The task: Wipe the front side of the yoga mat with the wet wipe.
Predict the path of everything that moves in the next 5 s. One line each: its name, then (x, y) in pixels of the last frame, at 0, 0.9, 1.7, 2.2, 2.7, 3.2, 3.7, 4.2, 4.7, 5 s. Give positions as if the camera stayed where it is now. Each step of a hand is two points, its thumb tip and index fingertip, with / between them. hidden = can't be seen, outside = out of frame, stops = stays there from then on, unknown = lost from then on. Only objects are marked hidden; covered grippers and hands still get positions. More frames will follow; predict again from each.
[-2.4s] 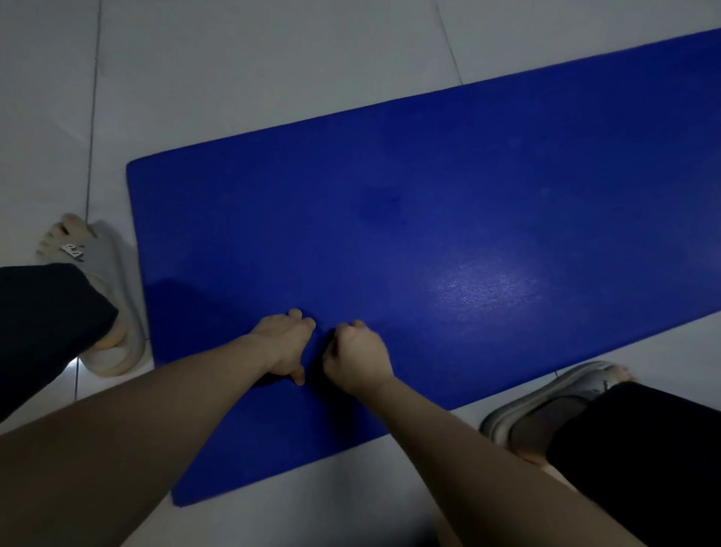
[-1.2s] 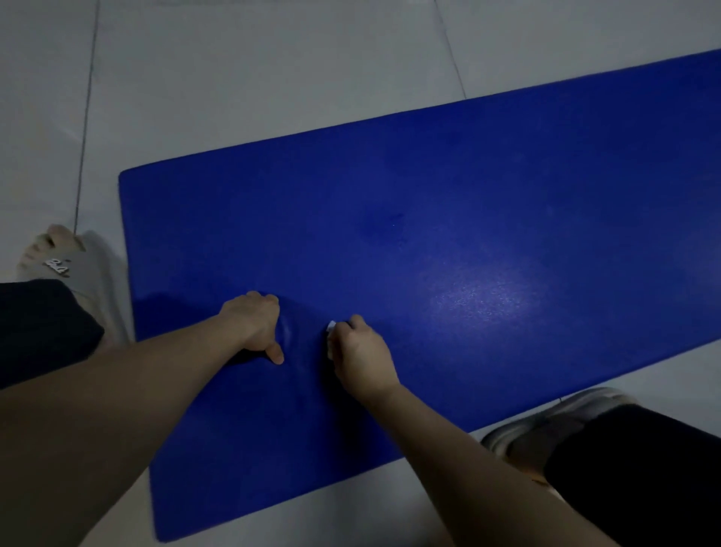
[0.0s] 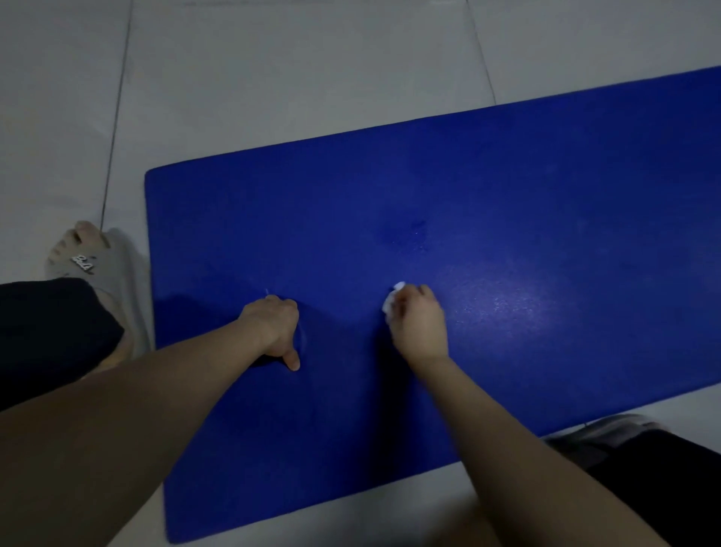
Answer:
crumpled white wet wipe: (393, 298) (333, 296) (389, 255) (394, 252) (416, 226) (347, 249) (447, 210) (323, 238) (453, 192) (367, 199)
left hand: (301, 369)/(288, 319) (300, 361)/(286, 322) (295, 314)/(289, 269) (292, 315)/(289, 270) (293, 315)/(291, 268) stops
right hand: (396, 304)/(391, 301) (341, 299)/(340, 308) (393, 260)/(390, 262) (397, 251)/(400, 260) (421, 233)/(420, 239) (357, 250)/(357, 260) (446, 222)/(445, 227) (329, 237)/(332, 244) (453, 200)/(457, 206) (370, 202)/(372, 214)

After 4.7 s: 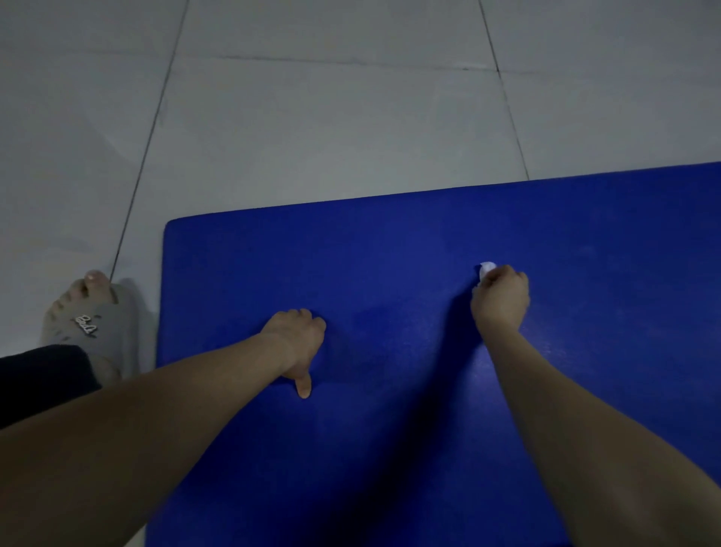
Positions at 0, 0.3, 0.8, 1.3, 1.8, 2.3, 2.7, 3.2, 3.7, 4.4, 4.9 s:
crumpled white wet wipe: (487, 270) (397, 271) (382, 277) (418, 250) (379, 253) (432, 229) (349, 241) (457, 217) (348, 229) (378, 205) (429, 201)
left hand: (308, 394)/(314, 331) (308, 395)/(314, 336) (309, 311)/(295, 293) stops
right hand: (487, 279)/(490, 284) (401, 275)/(401, 286) (387, 293)/(391, 288) (421, 261)/(421, 260) (390, 269)/(384, 268) (436, 248)/(438, 240) (363, 252)/(358, 252) (464, 231)/(460, 226) (363, 242)/(358, 242) (384, 217)/(384, 219) (435, 219)/(436, 209)

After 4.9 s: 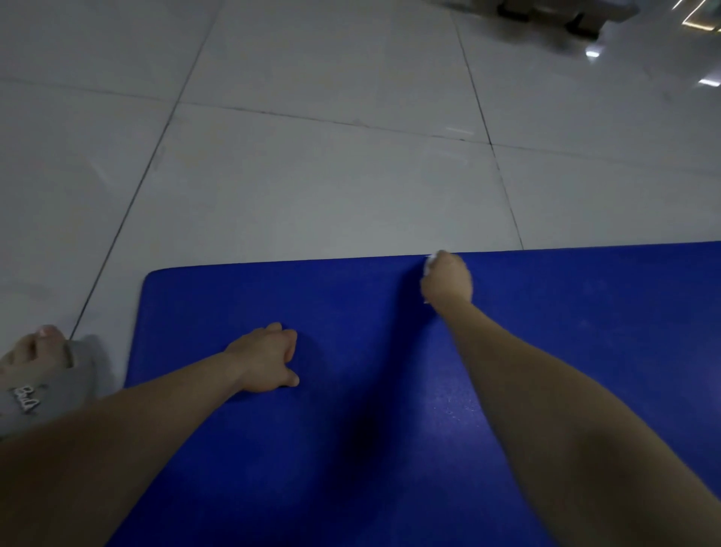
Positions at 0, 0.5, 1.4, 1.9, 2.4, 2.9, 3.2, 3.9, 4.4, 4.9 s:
crumpled white wet wipe: (429, 264) (378, 253) (349, 293) (256, 291) (298, 290) (282, 299) (190, 301) (362, 322) (206, 316) (328, 327)
left hand: (299, 377)/(286, 361) (297, 377)/(286, 360) (331, 294)/(338, 290) (245, 289)/(245, 286) (283, 289)/(284, 287) (279, 297)/(266, 299) (185, 295)/(168, 307) (358, 318)/(343, 325) (204, 313)/(191, 326) (327, 325)/(323, 336)
right hand: (434, 283)/(435, 272) (383, 260)/(381, 261) (360, 355)/(378, 343) (361, 348)/(379, 344) (359, 349)/(381, 344) (358, 348)/(381, 343) (358, 348)/(380, 344) (360, 347)/(374, 337) (357, 348)/(380, 343) (360, 372)/(379, 347)

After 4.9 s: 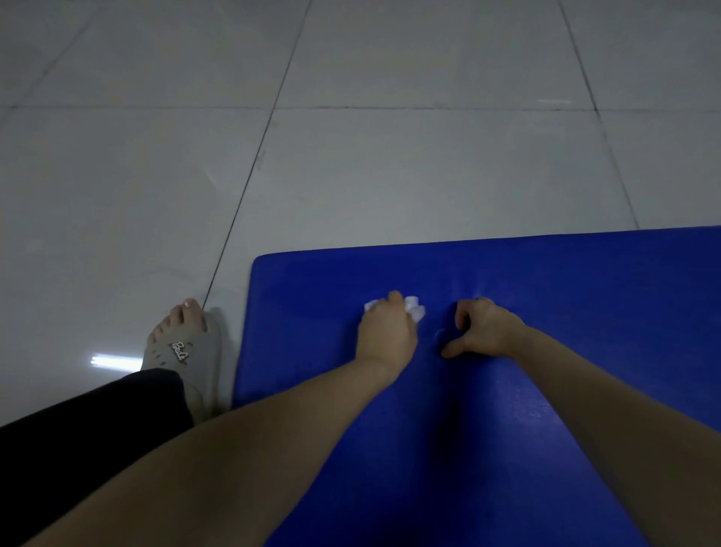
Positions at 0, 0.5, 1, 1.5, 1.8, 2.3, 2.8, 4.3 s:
crumpled white wet wipe: (410, 308) (360, 317) (377, 325) (405, 349) (318, 353) (414, 357) (353, 348) (316, 394)
left hand: (409, 307)/(405, 317) (357, 314)/(343, 320) (377, 315)/(365, 336) (401, 346)/(390, 356) (314, 353)/(301, 366) (408, 357)/(404, 366) (353, 340)/(337, 358) (323, 393)/(303, 404)
right hand: (441, 354)/(461, 331) (439, 356)/(464, 334) (461, 469)/(489, 401) (457, 463)/(486, 401) (456, 464)/(488, 403) (459, 465)/(488, 410) (460, 462)/(489, 407) (459, 512)/(502, 439)

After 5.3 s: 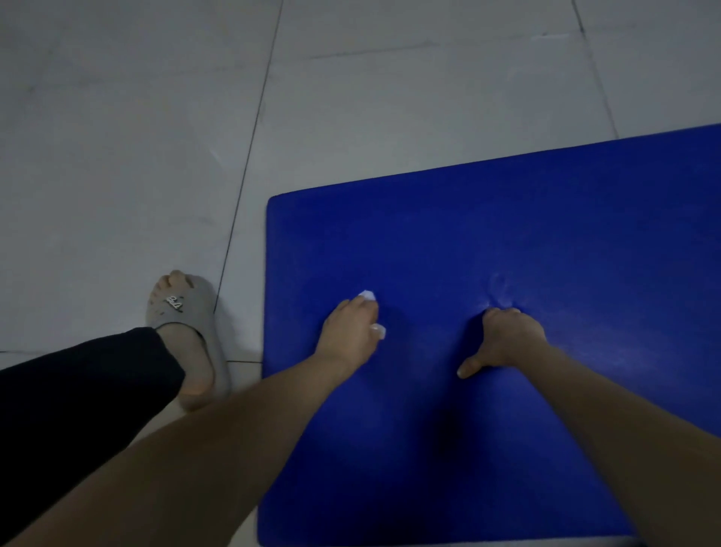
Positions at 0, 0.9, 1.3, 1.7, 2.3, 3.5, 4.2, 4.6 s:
crumpled white wet wipe: (373, 315) (453, 311) (334, 344) (428, 343) (393, 372) (393, 399) (443, 391) (426, 419)
left hand: (377, 324)/(367, 328) (461, 338)/(456, 332) (334, 349)/(325, 356) (430, 338)/(416, 348) (394, 368)/(382, 374) (397, 392)/(380, 401) (442, 379)/(430, 397) (431, 416)/(413, 421)
right hand: (453, 374)/(489, 328) (459, 370)/(488, 332) (455, 377)/(490, 334) (460, 376)/(493, 333) (465, 443)/(492, 380) (462, 442)/(486, 375) (465, 442)/(492, 385) (465, 444)/(494, 387)

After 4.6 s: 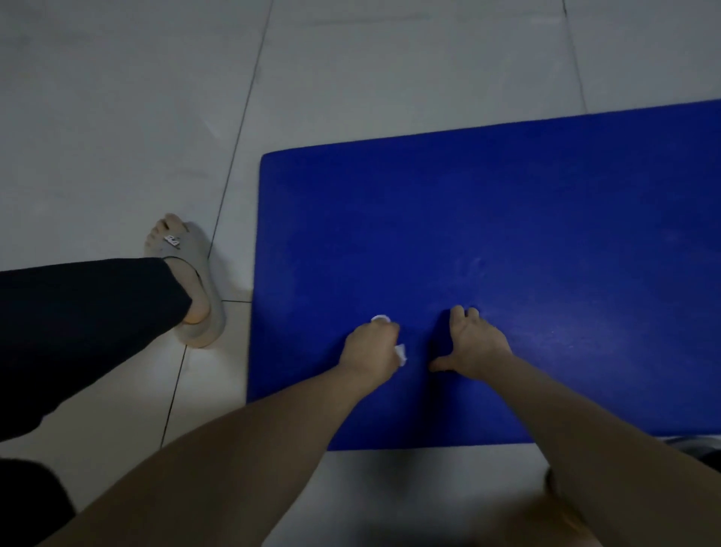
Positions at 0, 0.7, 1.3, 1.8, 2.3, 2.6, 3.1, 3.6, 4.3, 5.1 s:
crumpled white wet wipe: (397, 348) (382, 342) (377, 368) (352, 371) (452, 364) (390, 382) (363, 375) (429, 393) (439, 411) (327, 403)
left hand: (401, 347)/(385, 349) (376, 336)/(374, 352) (383, 361)/(360, 372) (352, 365)/(339, 374) (456, 379)/(453, 370) (377, 390)/(385, 384) (359, 384)/(361, 381) (417, 402)/(425, 387) (436, 412)/(435, 397) (319, 396)/(321, 408)
right hand: (428, 369)/(457, 325) (447, 377)/(494, 331) (444, 377)/(490, 332) (447, 377)/(492, 333) (463, 374)/(486, 335) (460, 373)/(487, 336) (464, 376)/(486, 342) (462, 373)/(488, 337) (462, 375)/(491, 342) (466, 370)/(494, 349)

